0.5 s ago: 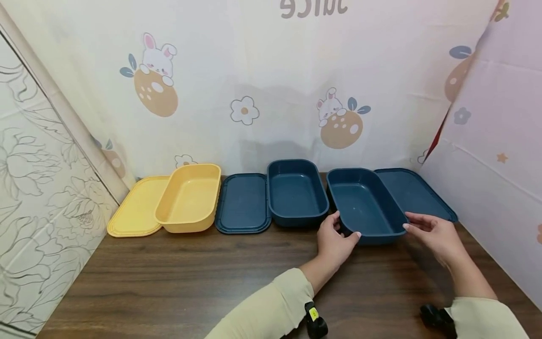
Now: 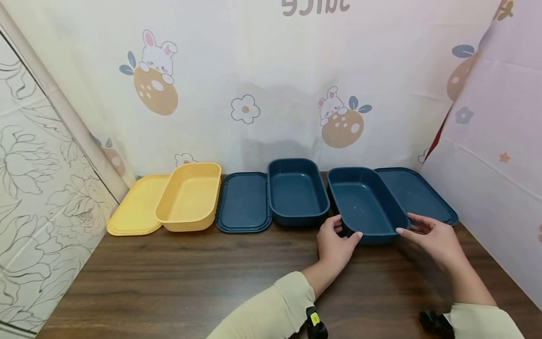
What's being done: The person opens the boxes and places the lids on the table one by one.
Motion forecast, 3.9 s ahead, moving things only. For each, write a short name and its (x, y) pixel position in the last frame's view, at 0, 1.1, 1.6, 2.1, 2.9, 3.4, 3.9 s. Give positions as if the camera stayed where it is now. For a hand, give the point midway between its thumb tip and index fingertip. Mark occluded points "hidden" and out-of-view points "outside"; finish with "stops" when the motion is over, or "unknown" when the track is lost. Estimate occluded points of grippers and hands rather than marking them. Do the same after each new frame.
dark blue plastic box: (367, 204) (363, 198) (362, 195) stops
left hand: (361, 225) (359, 218) (359, 214) (357, 212) (359, 220) (365, 233) (359, 242)
right hand: (413, 223) (407, 213) (406, 209) (404, 206) (409, 207) (411, 212) (404, 217)

